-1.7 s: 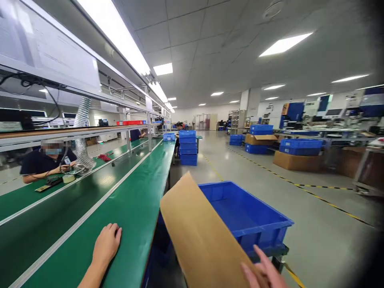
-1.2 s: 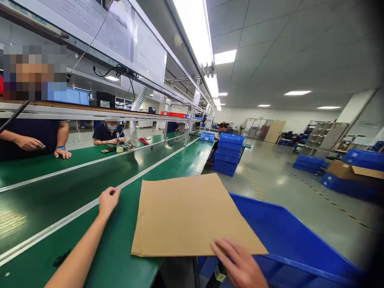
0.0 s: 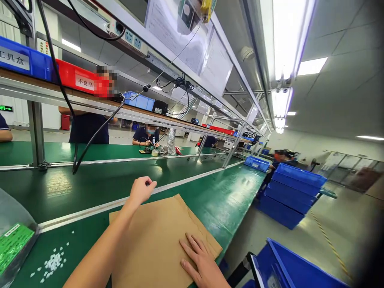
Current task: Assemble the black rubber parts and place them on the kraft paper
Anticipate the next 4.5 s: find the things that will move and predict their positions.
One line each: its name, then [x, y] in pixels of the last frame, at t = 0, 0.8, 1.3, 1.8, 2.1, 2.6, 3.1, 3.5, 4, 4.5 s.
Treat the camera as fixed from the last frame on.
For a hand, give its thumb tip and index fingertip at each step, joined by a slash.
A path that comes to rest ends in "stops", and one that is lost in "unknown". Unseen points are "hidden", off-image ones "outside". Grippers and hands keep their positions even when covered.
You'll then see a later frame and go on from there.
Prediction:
kraft paper sheet: [159, 238] [179, 225] stops
blue plastic bin: [294, 270] [294, 270] [294, 270] outside outside outside outside outside outside outside
black wheeled cart with lower crate: [246, 274] [246, 274] [246, 274] outside outside outside outside outside outside outside
bunch of black rubber parts: hidden [169, 218] [177, 221] [178, 224] [177, 227] [175, 228] [175, 235] [176, 235] [176, 229] [174, 227]
left hand: [155, 184]/[154, 190] [173, 215]/[171, 209] [181, 230]/[178, 212] [181, 230]/[180, 226] [181, 232]/[179, 229] [180, 235]/[177, 232] [181, 238]/[175, 230] [182, 241]/[176, 233] [179, 230]/[178, 215] [177, 230]/[177, 223]
right hand: [183, 259]/[180, 239] [199, 229]/[193, 221] [264, 273]/[267, 261] outside outside [266, 275]/[272, 281] [257, 272]/[264, 270] [252, 261]/[259, 260] outside [245, 286]/outside

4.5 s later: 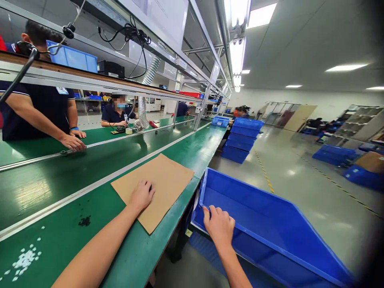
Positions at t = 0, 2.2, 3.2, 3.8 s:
left hand: [154, 189]/[154, 184] [79, 240]/[78, 247] [61, 240]/[67, 251] [56, 240]/[63, 254]
right hand: [206, 208]/[209, 212] [95, 205]/[99, 208] [61, 241]/[65, 249] [63, 246]/[53, 257]

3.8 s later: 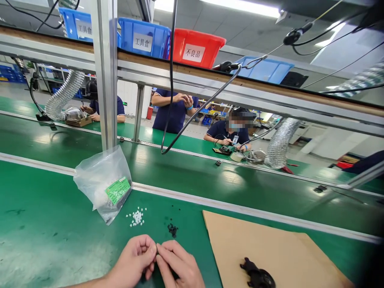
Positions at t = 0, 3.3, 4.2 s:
left hand: [159, 243]/[153, 257] outside [161, 252]/[162, 251]
right hand: [160, 257]/[150, 255] [170, 281]/[168, 287] [174, 264]/[175, 272]

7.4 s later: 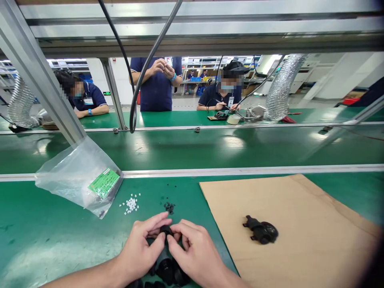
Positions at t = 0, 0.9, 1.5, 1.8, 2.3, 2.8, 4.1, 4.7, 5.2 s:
black rubber cup: [166, 232] [232, 200] [235, 209] stops
left hand: [165, 234]/[170, 214] [156, 217]/[161, 215] [142, 198]/[148, 199] [136, 192]/[139, 196] [144, 198]/[146, 204] [155, 226]/[161, 236] [158, 225]/[162, 229] [167, 223]/[162, 231] [166, 225]/[162, 232]
right hand: [173, 236]/[173, 244] [232, 201]/[238, 213] [177, 208]/[172, 205] [176, 205]/[175, 210] [180, 207]/[179, 213] [179, 231]/[177, 235] [173, 227]/[170, 231] [169, 228]/[169, 233] [167, 226]/[164, 231]

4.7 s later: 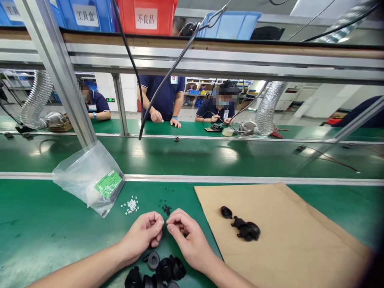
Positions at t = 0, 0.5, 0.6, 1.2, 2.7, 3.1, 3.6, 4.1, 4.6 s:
black rubber cup: [153, 260] [153, 260] [153, 260] [153, 260] [161, 228] [161, 227] [162, 221] [161, 224] [161, 227]
left hand: [167, 219]/[162, 228] [166, 221]/[161, 229] [166, 220]/[161, 229] [166, 221]/[160, 229] [162, 218]/[166, 221] [162, 217]/[166, 220] [162, 226]/[168, 214] [160, 227]/[167, 220] [162, 229]/[170, 222]
right hand: [169, 224]/[168, 229] [166, 223]/[163, 228] [167, 225]/[162, 227] [165, 227]/[159, 227] [167, 228]/[163, 234] [168, 226]/[166, 238] [168, 224]/[163, 221] [166, 227]/[166, 232] [168, 229]/[173, 240]

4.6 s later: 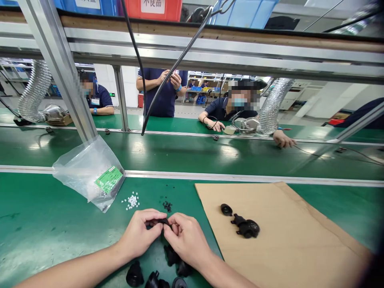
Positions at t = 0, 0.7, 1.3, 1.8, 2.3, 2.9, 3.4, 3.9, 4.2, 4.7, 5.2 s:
black rubber cup: [162, 223] [215, 204] stops
black rubber cup: [171, 255] [171, 255] [171, 255] [171, 255] [171, 255] [171, 255] [171, 255] [171, 255] [171, 255] [163, 256] [162, 230]
left hand: [164, 225]/[171, 219] [136, 189]/[139, 190] [130, 195]/[137, 195] [134, 190]/[136, 195] [154, 218]/[155, 225] [153, 218]/[156, 226] [170, 225]/[162, 231] [169, 221]/[162, 229] [169, 223]/[161, 230] [172, 267]/[172, 249] [162, 240]/[173, 218]
right hand: [169, 226]/[175, 236] [196, 206]/[189, 201] [182, 215]/[174, 209] [185, 217]/[185, 224] [180, 224]/[179, 229] [171, 225]/[170, 231] [171, 225]/[168, 230] [170, 226]/[162, 227] [169, 229]/[159, 227] [178, 217]/[175, 219] [174, 226]/[169, 229]

